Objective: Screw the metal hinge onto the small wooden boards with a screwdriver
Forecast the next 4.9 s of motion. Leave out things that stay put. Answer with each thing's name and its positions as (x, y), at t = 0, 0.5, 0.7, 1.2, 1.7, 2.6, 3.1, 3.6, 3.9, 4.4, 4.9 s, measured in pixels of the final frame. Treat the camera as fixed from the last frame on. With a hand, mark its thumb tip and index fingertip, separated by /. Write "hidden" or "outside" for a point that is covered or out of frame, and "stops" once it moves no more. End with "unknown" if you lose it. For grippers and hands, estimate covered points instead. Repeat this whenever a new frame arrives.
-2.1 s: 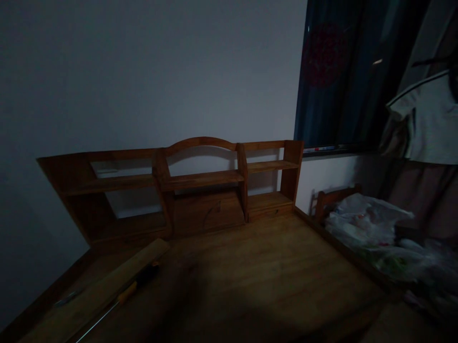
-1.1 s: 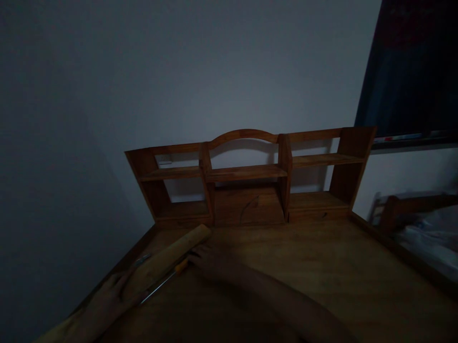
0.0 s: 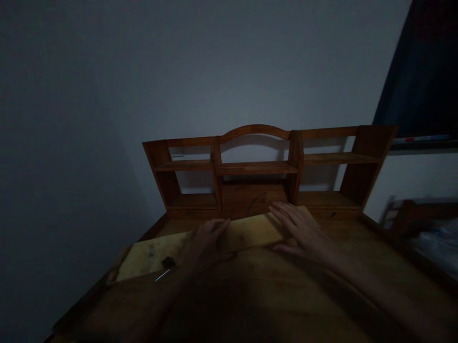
long wooden board: (229, 237) (279, 248) (278, 250) (281, 259) (277, 255) (265, 245) stops
small metal hinge: (156, 243) (156, 243) (156, 243) (156, 243) (156, 243) (156, 243) (178, 235) (202, 227) (216, 222) (263, 238) (266, 241)
left hand: (233, 253)/(230, 221) (287, 272)/(279, 235) (287, 273)/(279, 239) (290, 282)/(279, 246) (280, 277)/(274, 243) (238, 224)/(237, 213) (164, 237)/(156, 241) unknown
right hand: (278, 247)/(272, 210) (298, 267)/(287, 234) (296, 268)/(285, 238) (300, 278)/(287, 244) (290, 275)/(282, 243) (284, 254)/(280, 234) (284, 252)/(280, 234) (284, 251)/(280, 234) (275, 244)/(269, 231) (269, 247)/(265, 229) (266, 251)/(263, 233)

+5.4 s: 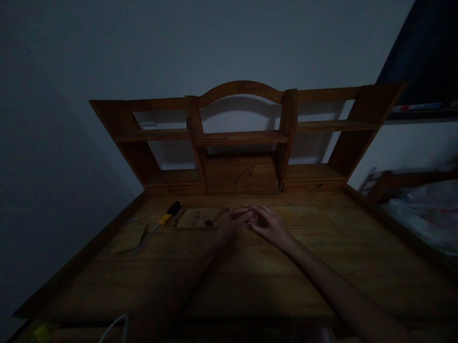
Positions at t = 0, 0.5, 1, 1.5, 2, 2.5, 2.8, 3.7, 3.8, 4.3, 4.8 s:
right hand: (252, 224)/(250, 206) (252, 225)/(249, 209) (253, 226)/(249, 209) (253, 224)/(250, 208) (256, 213)/(255, 213) (256, 214)/(256, 214) (256, 219)/(253, 217) (258, 210)/(255, 213) (258, 211)/(255, 212) (255, 217)/(253, 216) (255, 217)/(253, 212)

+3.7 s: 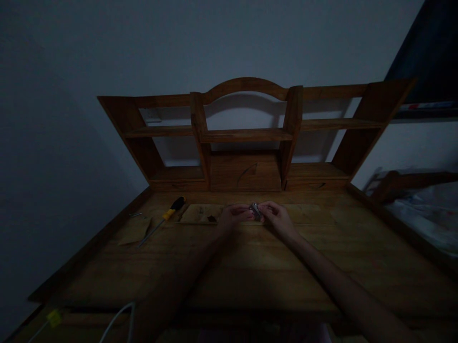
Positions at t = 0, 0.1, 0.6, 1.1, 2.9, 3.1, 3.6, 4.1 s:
small metal hinge: (255, 211) (257, 211) (256, 215) (253, 211) (261, 221) stops
left hand: (253, 213)/(252, 209) (254, 215)/(253, 210) (255, 216)/(250, 212) (252, 211)/(250, 211) (257, 228)/(257, 225) stops
right hand: (260, 207)/(258, 209) (261, 207)/(258, 209) (258, 213)/(256, 212) (258, 213)/(255, 209) (261, 214)/(266, 221) (260, 216)/(267, 222) (265, 212)/(268, 216) (262, 228)/(259, 224)

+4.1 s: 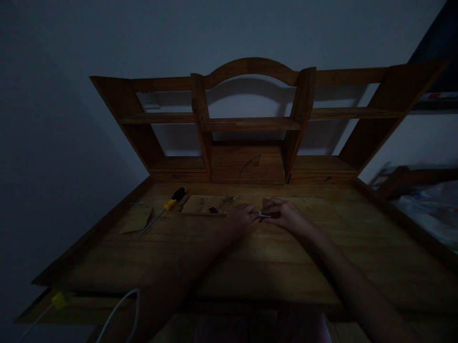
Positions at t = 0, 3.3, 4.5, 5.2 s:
right hand: (265, 221)/(261, 217) (225, 177)/(226, 176) (262, 208)/(257, 209) (260, 209)/(256, 210)

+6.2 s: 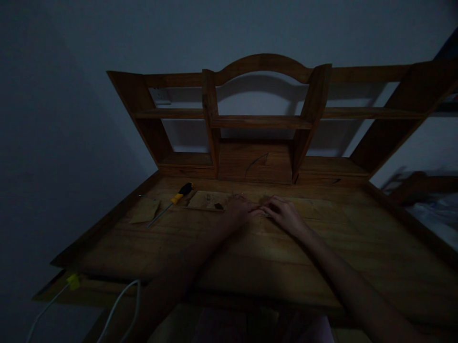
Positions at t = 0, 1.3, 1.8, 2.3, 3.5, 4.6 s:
yellow and black screwdriver: (177, 198) (189, 182) (215, 180) (255, 184) (285, 172) (272, 180)
left hand: (262, 212)/(262, 208) (192, 180)/(189, 179) (220, 177)/(218, 174) (258, 188)/(257, 176) (269, 214)/(267, 209) (267, 210)/(266, 211)

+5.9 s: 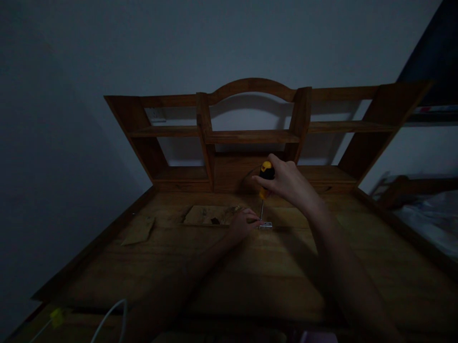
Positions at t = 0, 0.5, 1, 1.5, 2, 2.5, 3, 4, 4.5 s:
right hand: (255, 178)/(267, 171) (251, 178)/(259, 168) (262, 184)/(266, 176) (256, 179)/(255, 168) (256, 177)/(262, 170) (257, 176)/(250, 164) (256, 179)/(254, 168) (250, 175)/(264, 175) (252, 173)/(250, 175)

